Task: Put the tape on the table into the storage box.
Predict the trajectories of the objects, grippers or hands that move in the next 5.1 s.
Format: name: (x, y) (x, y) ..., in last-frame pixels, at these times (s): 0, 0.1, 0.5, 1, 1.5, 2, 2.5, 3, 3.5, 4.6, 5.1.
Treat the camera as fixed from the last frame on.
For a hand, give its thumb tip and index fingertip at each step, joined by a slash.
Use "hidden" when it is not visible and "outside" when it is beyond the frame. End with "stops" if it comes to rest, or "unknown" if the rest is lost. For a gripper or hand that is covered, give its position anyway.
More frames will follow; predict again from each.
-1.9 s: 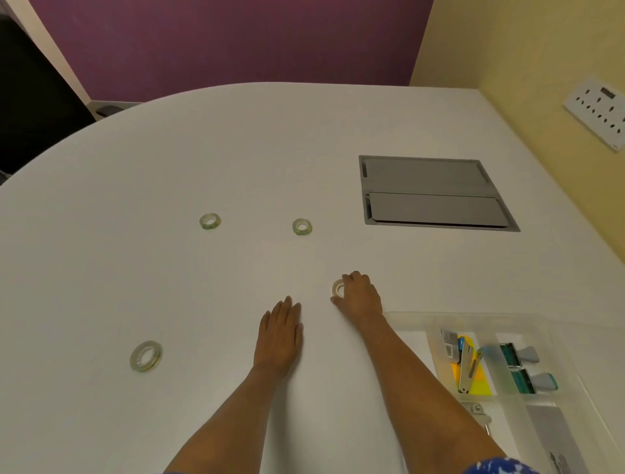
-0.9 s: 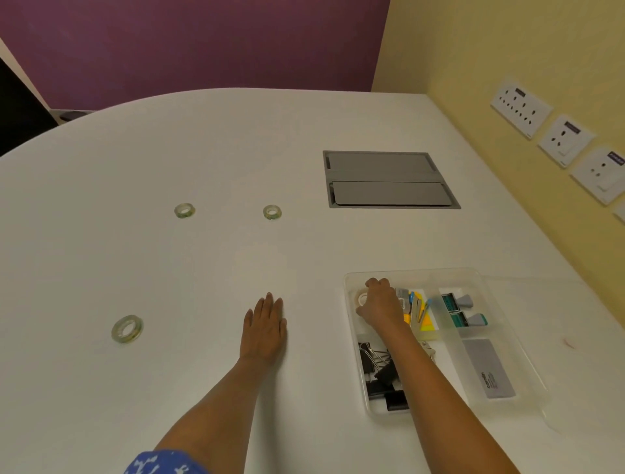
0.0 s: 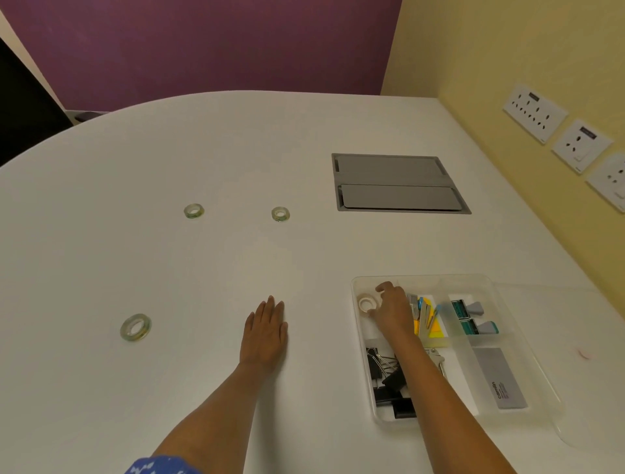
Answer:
small clear tape roll: (280, 213) (280, 213) (280, 213) (280, 213) (277, 215) (299, 231) (342, 265) (374, 298) (374, 300) hidden (380, 302)
left hand: (282, 320)/(278, 297) (280, 315)/(276, 293) (269, 283)/(266, 265) (267, 246)/(264, 231) (270, 244)/(263, 227) (277, 276)/(268, 255) (288, 317)/(278, 292) (291, 325)/(281, 300) (290, 326)/(280, 301) (282, 322)/(274, 298) (205, 277)/(201, 258)
right hand: (369, 310)/(378, 289) (367, 291)/(372, 276) (317, 245)/(322, 232) (286, 222)/(290, 209) (276, 219)/(276, 206) (296, 236)/(298, 220) (338, 272)/(341, 250) (372, 306)/(373, 285) (371, 307)/(373, 289) (357, 280)/(356, 267) (261, 253)/(264, 239)

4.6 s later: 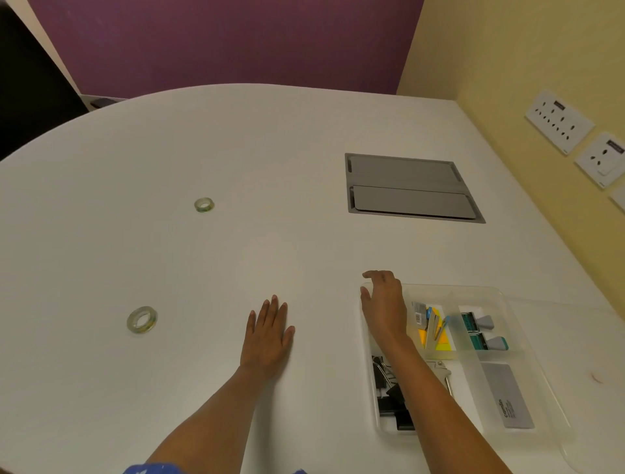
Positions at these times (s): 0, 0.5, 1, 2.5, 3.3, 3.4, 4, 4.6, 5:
small clear tape roll: (204, 204) (204, 204) (204, 204) (295, 251) (380, 320) (377, 321) (378, 325) stops
left hand: (288, 324)/(281, 298) (212, 273)/(209, 254) (167, 238)/(166, 222) (239, 293)/(238, 271) (298, 339)/(292, 312) (294, 340)/(289, 314) (279, 340)/(273, 314) (211, 335)/(210, 309) (197, 340)/(195, 309)
right hand: (366, 286)/(366, 273) (270, 252)/(273, 239) (207, 214)/(214, 201) (290, 259)/(300, 238) (375, 328)/(378, 304) (373, 328)/(374, 303) (359, 305)/(358, 285) (180, 303)/(182, 281) (130, 336)/(132, 304)

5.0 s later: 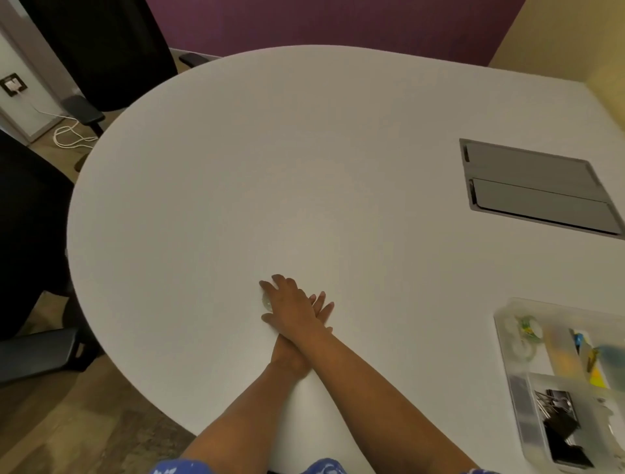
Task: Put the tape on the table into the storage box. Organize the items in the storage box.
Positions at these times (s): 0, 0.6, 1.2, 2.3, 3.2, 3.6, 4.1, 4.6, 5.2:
larger clear tape roll: (270, 300) (333, 284) (511, 319) (535, 328) (527, 329) (528, 334) (533, 344) (540, 339) (532, 331)
left hand: (326, 327)/(325, 296) (332, 321)/(327, 294) (422, 348)/(415, 317) (496, 330)/(489, 312) (523, 331)/(518, 322) (522, 331)/(517, 322) (523, 340)/(515, 335) (532, 336)/(517, 329) (527, 333)/(510, 332)
right hand: (267, 313)/(265, 281) (326, 288)/(326, 268) (504, 325)/(512, 302) (541, 331)/(541, 309) (541, 325)/(530, 311) (538, 324)/(535, 314) (552, 330)/(541, 322) (561, 326)/(550, 318) (562, 337)/(545, 328)

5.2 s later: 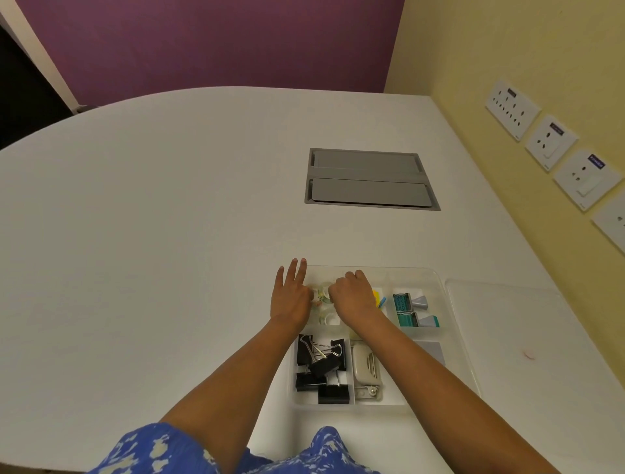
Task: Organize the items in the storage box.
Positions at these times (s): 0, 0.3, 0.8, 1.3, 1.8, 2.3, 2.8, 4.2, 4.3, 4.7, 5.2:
right hand: (344, 293)/(338, 290) (324, 286)/(329, 281) (324, 285)/(331, 280) (339, 294)/(337, 285) (328, 290)/(325, 277) (333, 291)/(322, 274) (337, 290)/(325, 280) (341, 301)/(336, 293) (339, 296)/(335, 287) (339, 299)/(337, 296) (337, 287)/(334, 280)

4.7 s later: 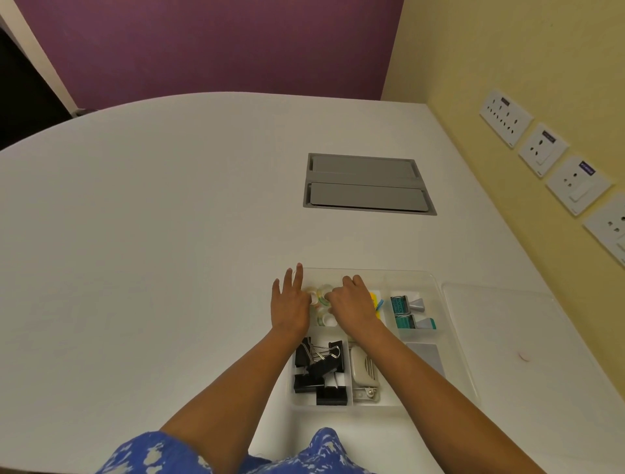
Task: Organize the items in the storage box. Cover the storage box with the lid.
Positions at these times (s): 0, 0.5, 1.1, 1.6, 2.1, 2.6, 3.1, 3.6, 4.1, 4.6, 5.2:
larger clear tape roll: (325, 296) (322, 297) (317, 297) (328, 315) stops
clear plastic lid: (523, 357) (523, 357) (523, 357) (523, 357) (523, 357) (523, 357) (523, 357) (523, 357) (527, 364) (561, 343) (542, 266)
left hand: (310, 304)/(309, 300) (317, 297)/(311, 289) (316, 296)/(310, 290) (313, 294)/(310, 285) (298, 321)/(297, 306) (318, 343)/(317, 321) (460, 322)/(452, 306) (502, 336)/(476, 318) (496, 330)/(462, 316) (546, 281)/(535, 272) (520, 192)/(529, 193)
right hand: (337, 301)/(335, 298) (335, 289)/(332, 283) (325, 291)/(321, 278) (330, 291)/(326, 273) (328, 316)/(332, 297) (357, 341)/(362, 319) (492, 330)/(497, 310) (582, 357)/(591, 341) (579, 355)/(585, 343) (598, 342)/(585, 340) (616, 284)/(569, 275)

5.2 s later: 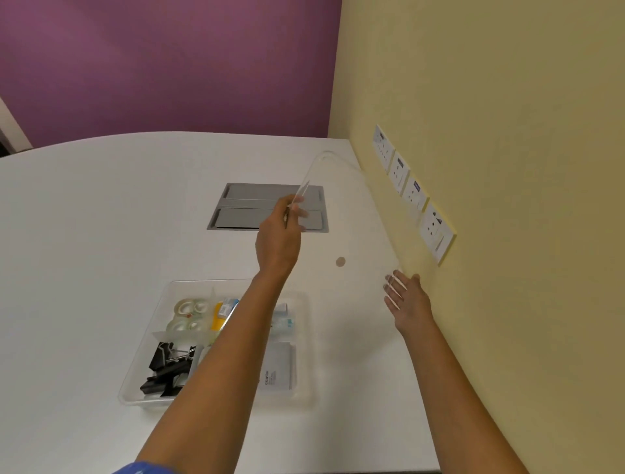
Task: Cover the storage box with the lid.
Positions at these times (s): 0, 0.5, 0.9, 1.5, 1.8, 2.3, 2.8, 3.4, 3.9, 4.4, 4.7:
clear plastic lid: (341, 262) (254, 251) (234, 293) (230, 344) (231, 348) (236, 351) (219, 346) (214, 327) (236, 342) (242, 338) (244, 335)
left hand: (287, 200)/(301, 202) (183, 244)/(191, 219) (164, 262)/(165, 251) (165, 295)/(170, 292) (170, 296)/(169, 288) (175, 291)/(172, 292) (177, 269)/(182, 264) (179, 258)/(181, 247) (172, 302)/(165, 288) (166, 293)/(167, 283) (171, 284)/(175, 281)
right hand: (413, 275)/(388, 272) (335, 248)/(326, 249) (288, 273)/(301, 266) (285, 306)/(297, 298) (287, 303)/(299, 295) (288, 298)/(303, 290) (278, 278)/(297, 269) (275, 282)/(286, 275) (300, 309)/(310, 304) (307, 304)/(312, 305) (308, 297)/(314, 301)

